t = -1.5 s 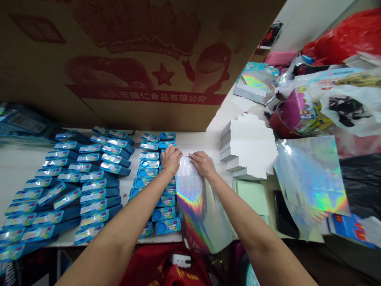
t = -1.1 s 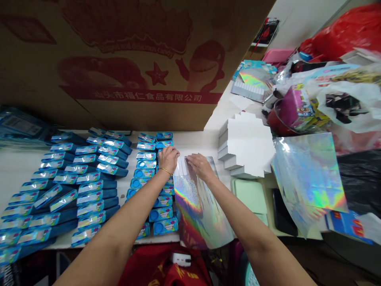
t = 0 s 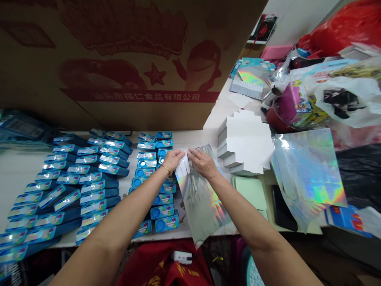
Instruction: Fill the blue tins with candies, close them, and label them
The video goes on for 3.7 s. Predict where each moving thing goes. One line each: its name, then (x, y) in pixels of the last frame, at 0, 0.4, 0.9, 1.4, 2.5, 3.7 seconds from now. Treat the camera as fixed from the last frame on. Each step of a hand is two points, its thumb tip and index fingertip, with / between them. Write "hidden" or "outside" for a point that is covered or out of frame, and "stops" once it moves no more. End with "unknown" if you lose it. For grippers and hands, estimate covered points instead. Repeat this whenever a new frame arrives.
holographic sticker sheet: (204, 195) (198, 194) (196, 203) (196, 203) (202, 202) (214, 208)
holographic label strip: (188, 154) (186, 166) (141, 172) (137, 168) (147, 163) (147, 163)
left hand: (185, 153)/(186, 157) (172, 154)/(175, 154) (136, 173)/(137, 165) (127, 165)/(127, 159) (142, 167)/(144, 162) (193, 171)/(194, 173)
right hand: (192, 158)/(186, 154) (192, 164)/(189, 167) (145, 169)/(149, 172) (142, 165)/(144, 168) (191, 165)/(190, 158) (204, 173)/(198, 168)

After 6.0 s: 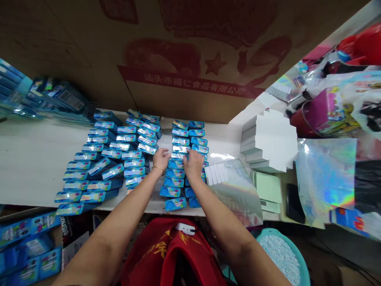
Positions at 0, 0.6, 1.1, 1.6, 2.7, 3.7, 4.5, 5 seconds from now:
holographic label strip: hidden hidden hidden (237, 163) (212, 168) (173, 167) (176, 164) (177, 163)
right hand: (185, 157)/(185, 155) (236, 163)/(229, 159) (238, 168)/(233, 161) (240, 164)/(236, 164) (223, 170)/(221, 171) (178, 167)/(178, 169) (183, 168)/(181, 163) (237, 172)/(230, 166)

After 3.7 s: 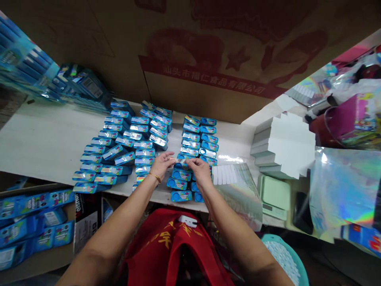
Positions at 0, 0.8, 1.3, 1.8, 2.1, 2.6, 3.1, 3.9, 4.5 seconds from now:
holographic label strip: hidden hidden hidden hidden hidden (244, 168) (252, 171) (204, 175) (181, 165)
left hand: (176, 158)/(174, 153) (177, 155)/(175, 150) (207, 157)/(207, 151) (235, 164)/(233, 166) (238, 165)/(238, 167) (245, 170)/(245, 168) (245, 170)/(245, 172) (198, 174)/(195, 168) (174, 162)/(173, 157)
right hand: (188, 160)/(187, 162) (191, 162)/(190, 158) (246, 172)/(240, 166) (242, 171)/(237, 166) (249, 172)/(245, 166) (248, 168)/(246, 169) (257, 181)/(249, 175) (215, 177)/(213, 176) (188, 167)/(187, 168)

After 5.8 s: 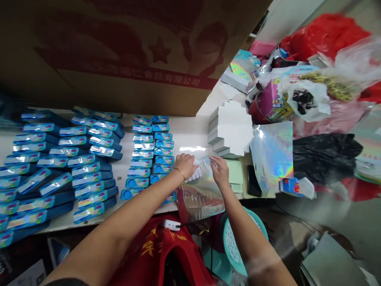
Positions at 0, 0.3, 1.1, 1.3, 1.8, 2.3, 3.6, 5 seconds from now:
holographic sticker sheet: (201, 189) (199, 188) (200, 181) stops
holographic label strip: hidden (202, 161) (202, 167) (174, 174) (130, 184) (134, 184) (137, 183) (137, 183)
holographic label strip: hidden hidden hidden hidden hidden hidden (206, 153) (134, 196)
left hand: (197, 166)/(194, 161) (201, 162)/(201, 164) (190, 155)/(192, 152) (169, 175)/(168, 166) (121, 183)/(121, 177) (124, 184)/(126, 175) (192, 156)/(188, 151) (127, 195)/(126, 186)
right hand: (212, 162)/(208, 158) (205, 164)/(200, 159) (210, 169)/(208, 171) (183, 176)/(182, 177) (139, 185)/(139, 188) (142, 192)/(139, 183) (212, 158)/(205, 154) (146, 193)/(146, 196)

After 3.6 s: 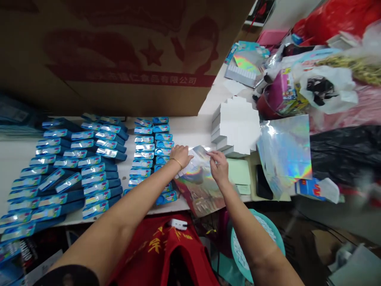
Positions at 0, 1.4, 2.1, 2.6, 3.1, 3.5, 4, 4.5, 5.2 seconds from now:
holographic sticker sheet: (199, 181) (201, 182) (201, 182) (202, 178) (202, 183) (201, 181) (199, 177) (210, 177) (210, 177)
holographic label strip: (205, 153) (127, 199) stops
holographic label strip: hidden hidden hidden hidden (209, 148) (204, 150) (192, 170) (131, 218) (135, 209)
left hand: (191, 156)/(188, 151) (127, 194)/(127, 185) (121, 194)/(123, 187) (130, 179)/(131, 172) (197, 153)/(197, 151) (199, 152)/(200, 152) (181, 153)/(183, 149) (122, 211)/(126, 205) (126, 212)/(126, 204)
right hand: (211, 158)/(205, 154) (144, 193)/(144, 196) (139, 196)/(141, 193) (172, 182)/(166, 178) (211, 151)/(206, 147) (208, 154)/(202, 150) (203, 177)/(201, 180) (138, 219)/(141, 218) (142, 206)/(142, 204)

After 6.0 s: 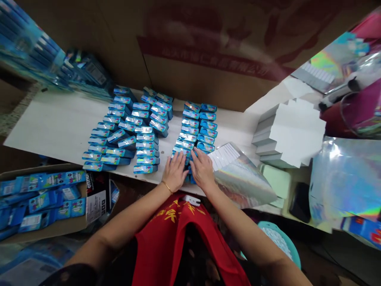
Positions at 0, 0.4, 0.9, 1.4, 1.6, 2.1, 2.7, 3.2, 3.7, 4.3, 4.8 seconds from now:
holographic sticker sheet: (240, 175) (240, 175) (240, 175) (240, 175) (240, 175) (240, 175) (238, 178) (245, 178) (253, 180) (254, 171) (254, 171)
blue candy tin: (192, 107) (192, 107) (192, 107) (192, 107) (191, 108) (178, 101) stops
blue candy tin: (190, 114) (190, 114) (190, 115) (188, 113) (186, 113) (172, 110) stops
blue candy tin: (190, 123) (190, 123) (185, 122) (177, 118) (177, 120) (171, 117) stops
blue candy tin: (188, 137) (179, 136) (168, 131) stops
blue candy tin: (185, 145) (173, 143) (163, 138) (163, 138) (163, 138) (163, 138) (163, 138) (163, 138) (163, 138) (163, 138) hidden
blue candy tin: (181, 151) (171, 150) (165, 148) (165, 148) (166, 148) (165, 146) (166, 146) (166, 146) (166, 146) (166, 146) hidden
blue candy tin: (179, 159) (172, 158) (165, 156) (165, 156) (165, 156) (165, 155) (163, 155) (163, 155) (163, 155) (163, 155) hidden
blue candy tin: (175, 167) (170, 165) (165, 163) (164, 162) (164, 162) (164, 160) (166, 162) (166, 162) (166, 162) hidden hidden
blue candy tin: (173, 176) (171, 174) (168, 172) (168, 171) (168, 171) (170, 168) hidden hidden hidden hidden (169, 171)
holographic label strip: hidden hidden hidden hidden hidden hidden hidden (256, 145) (263, 147) (237, 116) (205, 105)
left hand: (185, 172)/(184, 158) (180, 170)/(181, 159) (175, 159)/(173, 147) (175, 160)/(172, 147) (175, 160)/(172, 147) (176, 158)/(173, 145) (239, 151)/(236, 143) (253, 150)/(251, 147) (256, 150)/(252, 152) (221, 113)/(224, 116) (200, 104)/(197, 98)
right hand: (190, 162)/(189, 152) (165, 154)/(174, 139) (176, 123)/(187, 111) (177, 116)/(175, 110) (180, 117)/(183, 108) (184, 111)/(180, 104) (239, 144)/(236, 144) (260, 147)/(255, 145) (265, 155)/(257, 149) (244, 113)/(242, 118) (214, 103)/(212, 106)

